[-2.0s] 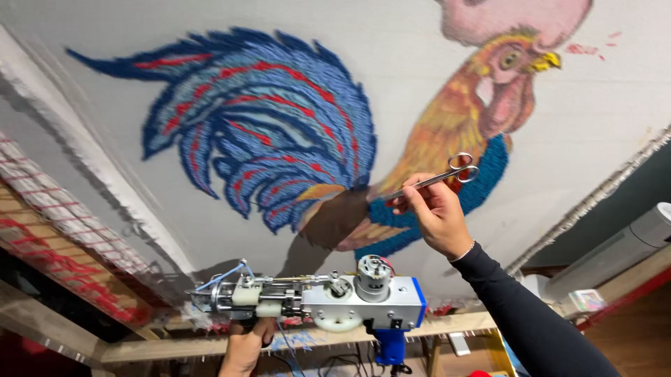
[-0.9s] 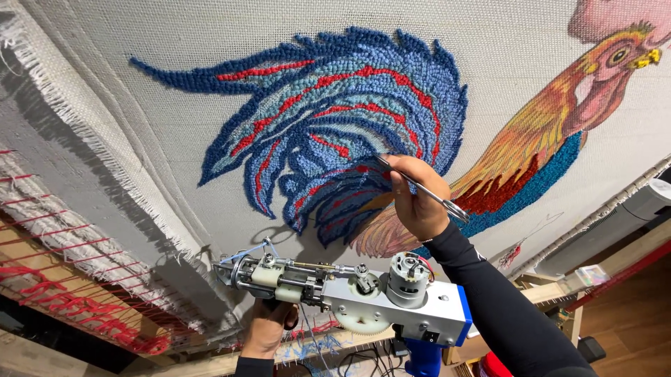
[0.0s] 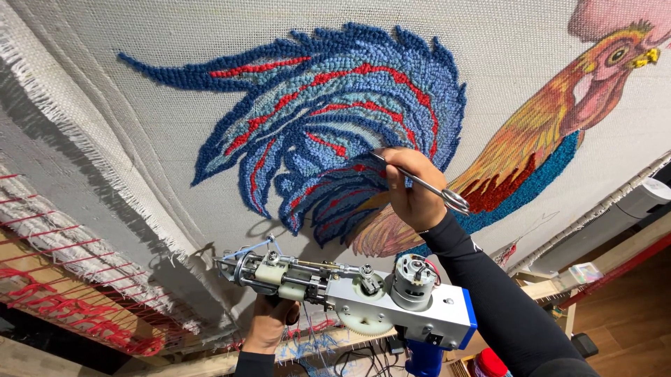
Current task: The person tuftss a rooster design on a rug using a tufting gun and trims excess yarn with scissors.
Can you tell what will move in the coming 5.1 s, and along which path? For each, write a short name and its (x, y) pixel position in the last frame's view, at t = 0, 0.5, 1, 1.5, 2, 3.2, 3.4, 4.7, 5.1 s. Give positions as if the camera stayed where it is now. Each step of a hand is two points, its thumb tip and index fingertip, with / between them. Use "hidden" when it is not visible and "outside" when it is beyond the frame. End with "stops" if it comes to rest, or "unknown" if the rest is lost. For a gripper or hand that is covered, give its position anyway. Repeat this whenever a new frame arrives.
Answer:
silver and blue tufting gun: (356, 298) (361, 305) (363, 307) (372, 312) (378, 316) (387, 324) (387, 325) stops
steel scissors: (425, 184) (418, 182) (420, 185) (427, 186) (431, 188) (427, 198) (425, 196) (430, 195) (422, 190)
left hand: (294, 300)/(289, 290) (295, 296)/(294, 301) (299, 298)/(296, 298) (306, 298)/(305, 303) (309, 301)/(308, 302) (319, 303)/(317, 300) (320, 305)/(318, 298) stops
right hand: (389, 168)/(389, 157) (383, 160)/(386, 151) (388, 166)/(388, 156) (391, 170)/(394, 159) (394, 170)/(398, 160) (397, 178)/(399, 170) (392, 173)/(395, 166) (395, 174)/(397, 167) (389, 168)/(390, 160)

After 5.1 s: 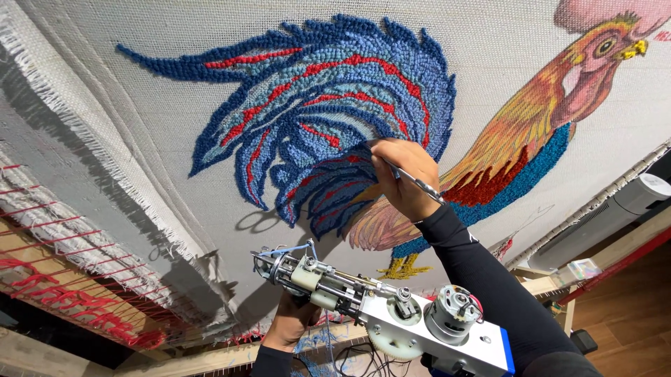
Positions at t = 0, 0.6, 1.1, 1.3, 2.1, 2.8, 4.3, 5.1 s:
silver and blue tufting gun: (388, 317) (390, 319) (387, 320) (387, 320) (382, 315) (381, 304) (344, 272) (341, 264)
steel scissors: (410, 178) (398, 194) (384, 188) (401, 188) (402, 196) (470, 218) (439, 134) (418, 135)
left hand: (320, 299)/(317, 289) (320, 300)/(316, 289) (319, 302)/(314, 291) (319, 302)/(315, 294) (315, 304)/(309, 290) (318, 299)/(315, 295) (292, 280)/(291, 281) (287, 274)/(290, 278)
right hand: (376, 157)/(377, 148) (363, 172)/(362, 166) (355, 163)/(353, 154) (365, 169)/(367, 162) (372, 174)/(368, 168) (438, 201)/(442, 193) (399, 108)/(401, 93) (381, 90)/(382, 80)

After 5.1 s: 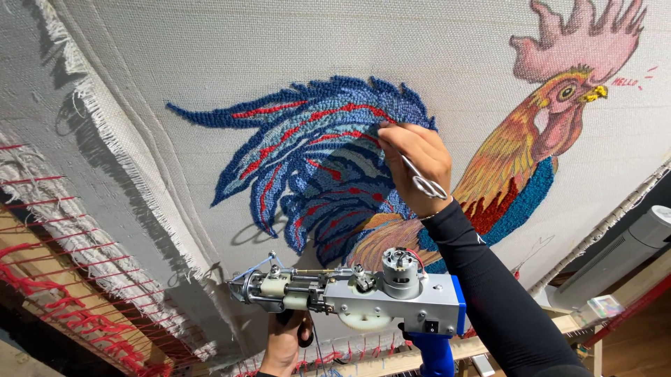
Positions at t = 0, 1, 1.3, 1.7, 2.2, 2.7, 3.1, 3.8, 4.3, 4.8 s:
silver and blue tufting gun: (352, 296) (348, 291) (348, 293) (347, 292) (347, 295) (345, 300) (349, 304) (353, 309) (354, 316) (355, 317)
steel scissors: (416, 174) (432, 163) (424, 158) (434, 162) (420, 155) (497, 163) (496, 181) (440, 170) (458, 176) (449, 170)
left hand: (300, 304)/(303, 308) (297, 303)/(300, 309) (298, 305)/(301, 313) (298, 308)/(302, 312) (298, 310)/(302, 317) (296, 312)/(299, 317) (299, 312)/(303, 319) (301, 317)/(304, 319) stops
right hand: (385, 139)/(385, 131) (389, 141)/(389, 131) (385, 137)/(386, 127) (393, 141)/(392, 132) (383, 134)/(385, 126) (449, 140)/(442, 133) (463, 157)/(462, 150) (406, 148)/(409, 139) (415, 153)/(416, 143) (413, 149)/(414, 140)

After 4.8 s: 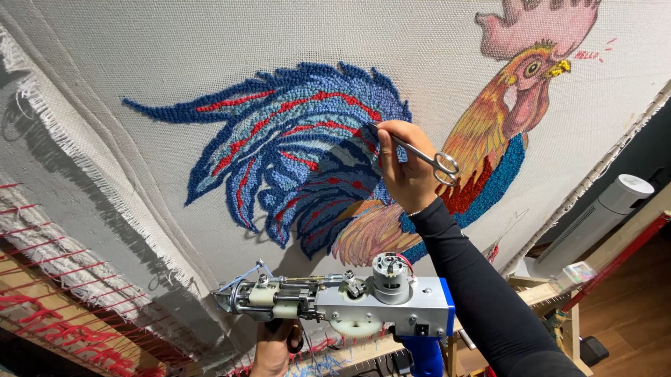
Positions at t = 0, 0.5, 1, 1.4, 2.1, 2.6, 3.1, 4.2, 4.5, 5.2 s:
silver and blue tufting gun: (342, 305) (343, 305) (343, 297) (340, 282) (346, 274) (349, 269) (347, 273) (345, 272) (339, 271) (339, 272)
steel scissors: (418, 154) (426, 156) (412, 154) (428, 152) (402, 146) (417, 147) (408, 139) (458, 139) (421, 160) (419, 162)
left hand: (290, 312)/(290, 311) (290, 313)/(293, 314) (288, 308)/(292, 310) (286, 294)/(290, 297) (291, 285)/(294, 293) (292, 283)/(295, 292) (291, 284)/(295, 292) (291, 287)/(293, 289) stops
right hand: (382, 134)/(383, 125) (388, 139)/(385, 129) (377, 134)/(378, 125) (386, 133)/(383, 126) (367, 128)/(370, 123) (376, 134)/(374, 125) (369, 125)/(373, 120) (422, 125)/(422, 117) (383, 140)/(385, 132) (379, 141)/(378, 133)

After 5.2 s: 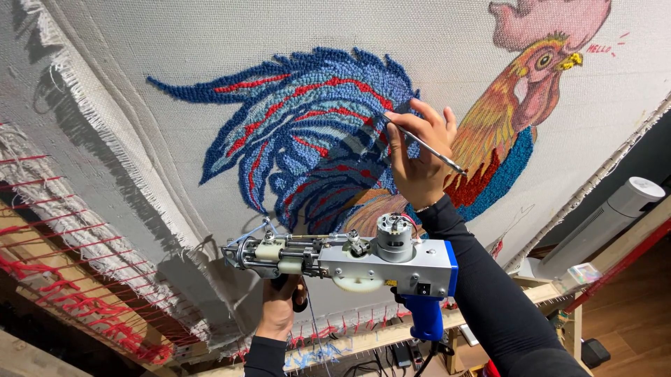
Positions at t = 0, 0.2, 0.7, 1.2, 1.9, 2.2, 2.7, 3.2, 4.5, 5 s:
silver and blue tufting gun: (345, 260) (345, 261) (347, 261) (348, 266) (347, 268) (346, 268) (346, 268) (346, 270) stops
steel scissors: (429, 148) (426, 145) (431, 148) (421, 146) (436, 150) (435, 150) (424, 146) (419, 148) (468, 164) (465, 163)
left hand: (294, 272)/(295, 274) (295, 272)/(297, 276) (297, 274)/(298, 280) (297, 278)/(297, 282) (295, 280)/(296, 282) (295, 280)/(297, 285) stops
right hand: (391, 127)/(390, 119) (390, 124)/(391, 114) (393, 128)/(395, 121) (386, 122)/(389, 115) (399, 131)/(401, 123) (399, 131)/(400, 125) (391, 124)/(392, 116) (385, 122)/(387, 116) (430, 141)/(431, 135) (431, 139)/(432, 133)

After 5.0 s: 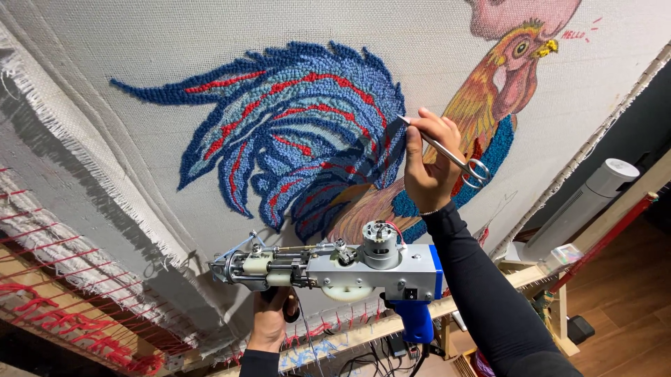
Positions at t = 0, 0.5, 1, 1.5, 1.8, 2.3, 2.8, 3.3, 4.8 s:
steel scissors: (446, 153) (434, 131) (441, 131) (431, 127) (440, 131) (445, 130) (442, 126) (459, 162) (428, 161)
right hand: (411, 130)/(411, 124) (397, 111)/(400, 102) (401, 111)/(402, 102) (397, 107)/(398, 101) (401, 112)/(401, 105) (404, 110)/(403, 104) (395, 106)/(395, 99) (428, 143)/(429, 135) (392, 142)/(392, 132)

